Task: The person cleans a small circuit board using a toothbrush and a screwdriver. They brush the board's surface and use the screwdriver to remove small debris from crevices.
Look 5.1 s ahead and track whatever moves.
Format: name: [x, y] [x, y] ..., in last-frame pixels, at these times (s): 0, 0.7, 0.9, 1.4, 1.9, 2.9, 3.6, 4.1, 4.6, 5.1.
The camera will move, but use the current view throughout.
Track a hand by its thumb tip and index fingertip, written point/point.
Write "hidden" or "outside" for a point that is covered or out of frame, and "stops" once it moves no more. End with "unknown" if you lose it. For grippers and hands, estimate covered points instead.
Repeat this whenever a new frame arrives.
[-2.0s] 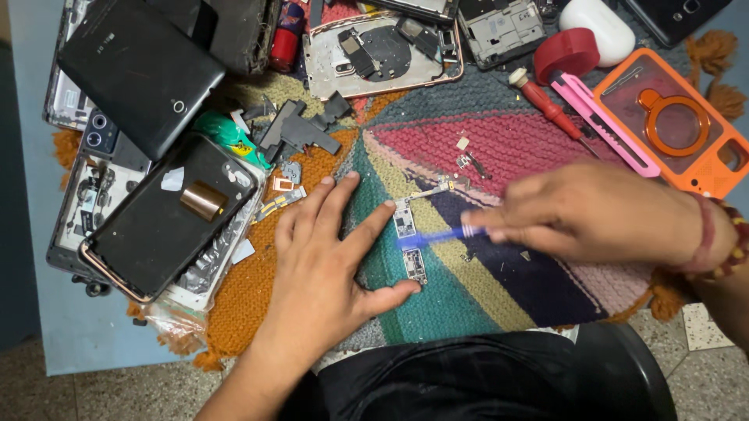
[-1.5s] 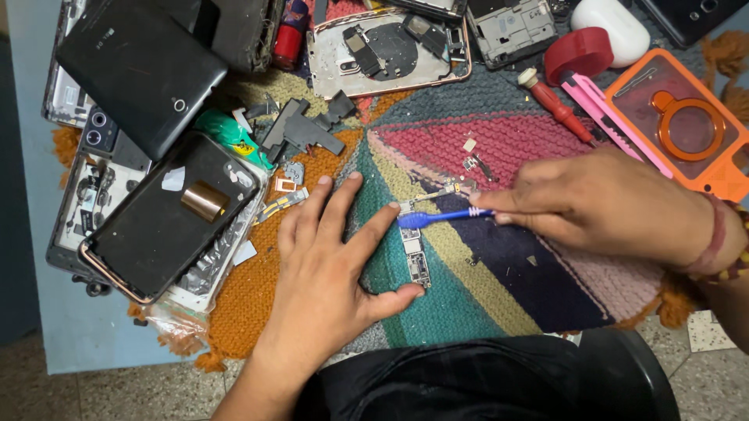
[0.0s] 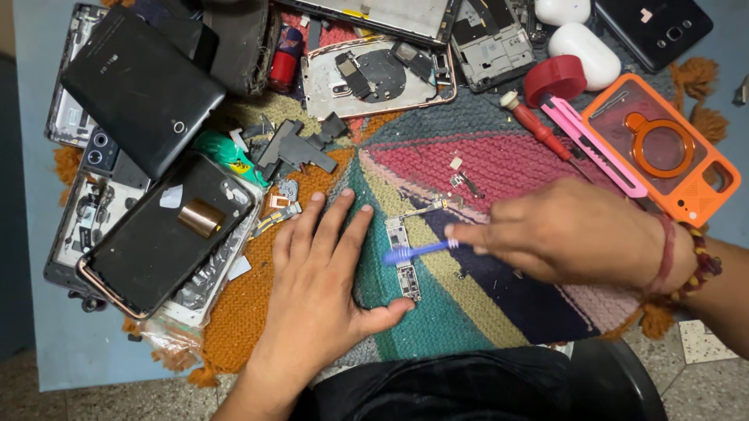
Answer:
blue and pink toothbrush: [444, 246] [443, 251] [447, 216] [449, 242] [450, 244] [448, 259] [448, 233] [449, 219] [452, 235] [452, 251]
left hand: [409, 306]/[366, 210] [405, 305]/[380, 214] [406, 305]/[380, 214] [407, 305]/[380, 214] [409, 305]/[382, 214] [409, 306]/[375, 213] [407, 306]/[367, 226] [411, 321]/[411, 288] stops
right hand: [493, 253]/[448, 233] [492, 253]/[443, 233] [496, 236]/[453, 215] [496, 246]/[454, 228] [495, 251]/[452, 231] [492, 255]/[448, 236] [496, 246]/[451, 226] [494, 238]/[449, 218] [500, 249]/[459, 227] [500, 253]/[453, 233]

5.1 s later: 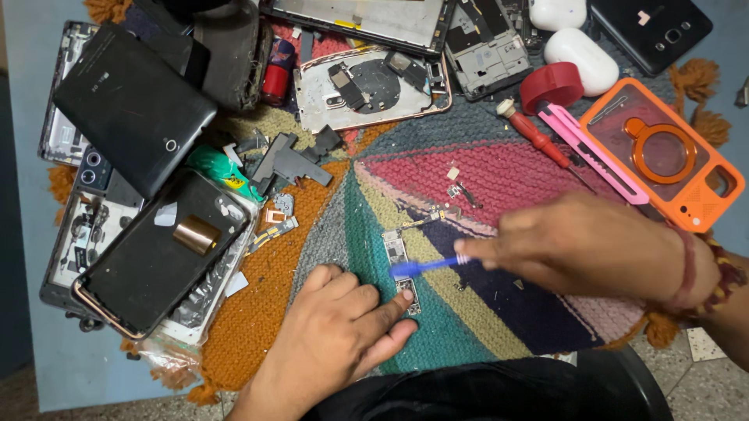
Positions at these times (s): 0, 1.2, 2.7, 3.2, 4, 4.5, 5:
blue and pink toothbrush: [453, 262] [447, 271] [459, 235] [447, 243] [436, 259] [449, 237] [450, 222]
small narrow circuit board: [400, 271] [400, 271] [396, 252] [396, 251] [396, 253] [399, 248] [416, 237]
left hand: [410, 332]/[410, 300] [408, 329]/[407, 304] [390, 296]/[386, 275] [389, 294]/[383, 275] [391, 296]/[373, 295] [386, 296]/[377, 284] [401, 310]/[406, 277]
right hand: [501, 263]/[453, 244] [491, 271]/[448, 247] [516, 253]/[463, 231] [499, 254]/[452, 230] [476, 272]/[450, 260] [475, 262]/[446, 223] [477, 236]/[456, 206]

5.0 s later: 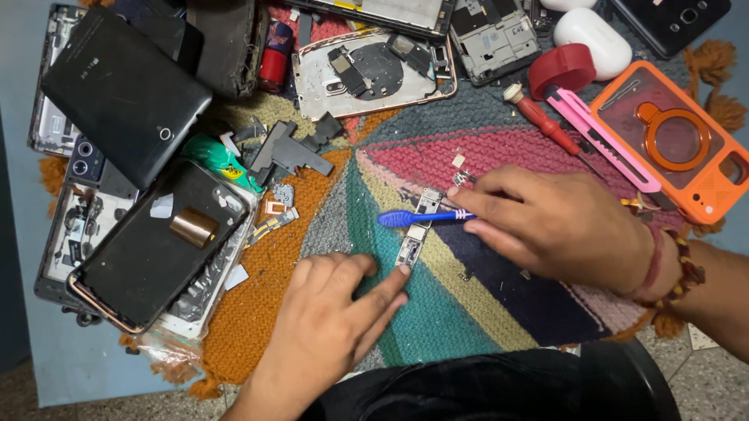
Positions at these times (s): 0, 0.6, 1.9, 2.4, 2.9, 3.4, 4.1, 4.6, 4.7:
blue and pink toothbrush: [452, 215] [459, 251] [456, 242] [460, 230] [457, 241] [453, 257] [459, 221] [463, 235] [463, 240]
left hand: [401, 305]/[406, 272] [413, 320]/[412, 274] [409, 315]/[411, 274] stops
right hand: [479, 229]/[458, 198] [519, 260]/[463, 249] [498, 256]/[464, 240] [500, 247]/[463, 230] [503, 260]/[465, 241] [497, 260]/[469, 247] [511, 237]/[469, 216] [513, 248]/[475, 229] [513, 247]/[471, 227]

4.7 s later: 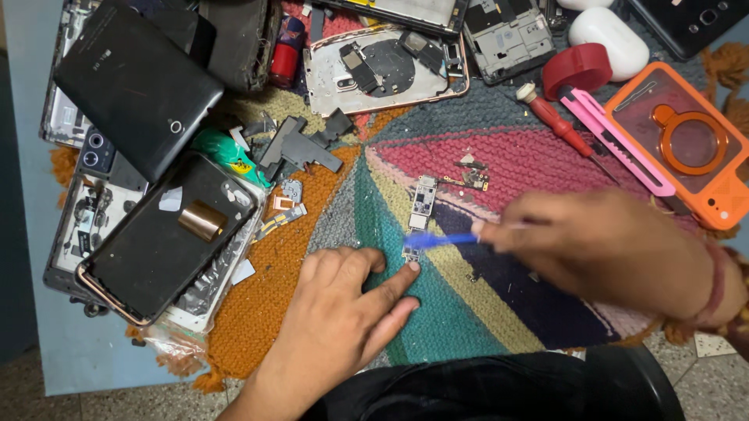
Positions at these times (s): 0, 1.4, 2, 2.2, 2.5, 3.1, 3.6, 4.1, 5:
blue and pink toothbrush: [468, 239] [477, 196] [479, 202] [476, 206] [477, 215] [479, 189] [470, 221] [471, 211] [473, 229]
right hand: [518, 247]/[476, 226] [519, 234]/[483, 206] [522, 238]/[486, 209] [524, 236]/[494, 208] [528, 241]/[487, 214] [523, 227]/[487, 199] [517, 239]/[477, 212] [514, 239]/[480, 218] [513, 255]/[481, 236]

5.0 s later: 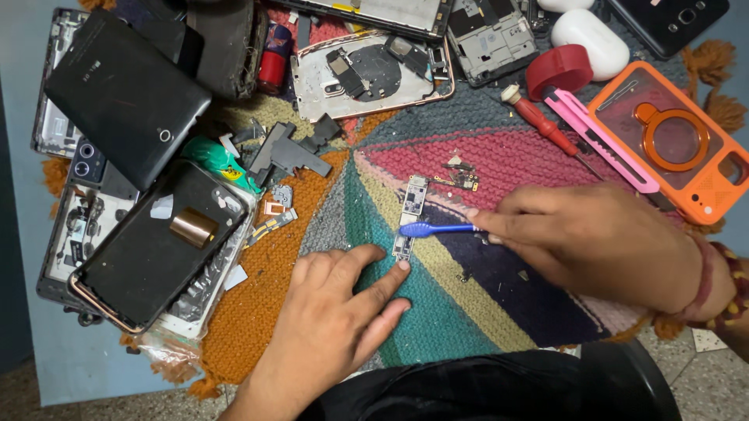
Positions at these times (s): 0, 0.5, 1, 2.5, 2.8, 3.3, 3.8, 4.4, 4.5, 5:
blue and pink toothbrush: [466, 228] [456, 253] [456, 238] [453, 252] [463, 207] [461, 221] [462, 207] [474, 188] [456, 230] [469, 195]
right hand: [506, 253]/[474, 235] [499, 263]/[459, 247] [494, 260]/[456, 238] [492, 262]/[459, 243] [506, 234]/[466, 210] [507, 237]/[463, 208] [504, 235]/[468, 208] [516, 222]/[478, 193] [502, 243]/[463, 213] [509, 227]/[471, 196]

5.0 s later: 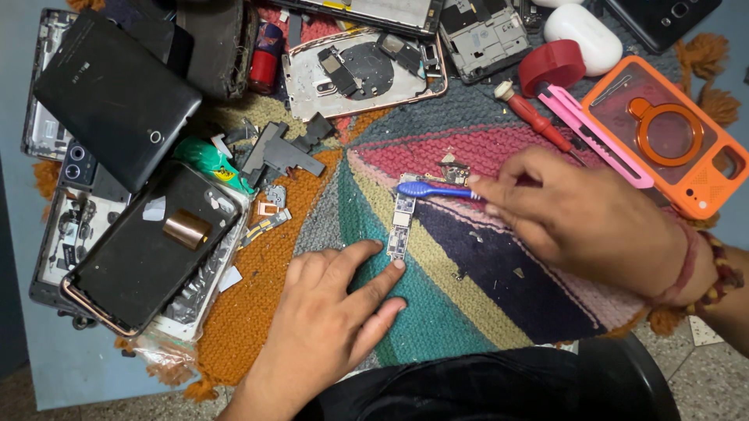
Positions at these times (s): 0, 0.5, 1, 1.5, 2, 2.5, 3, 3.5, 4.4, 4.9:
blue and pink toothbrush: [465, 194] [463, 200] [456, 233] [463, 194] [453, 231] [451, 251] [458, 232] [453, 250] [445, 251] [458, 254]
right hand: [506, 226]/[466, 195] [511, 228]/[473, 197] [505, 246]/[457, 215] [509, 227]/[464, 201] [494, 250]/[456, 222] [497, 259]/[455, 238] [497, 255]/[458, 235] [493, 267]/[450, 245] [484, 264]/[440, 240] [500, 270]/[457, 248]

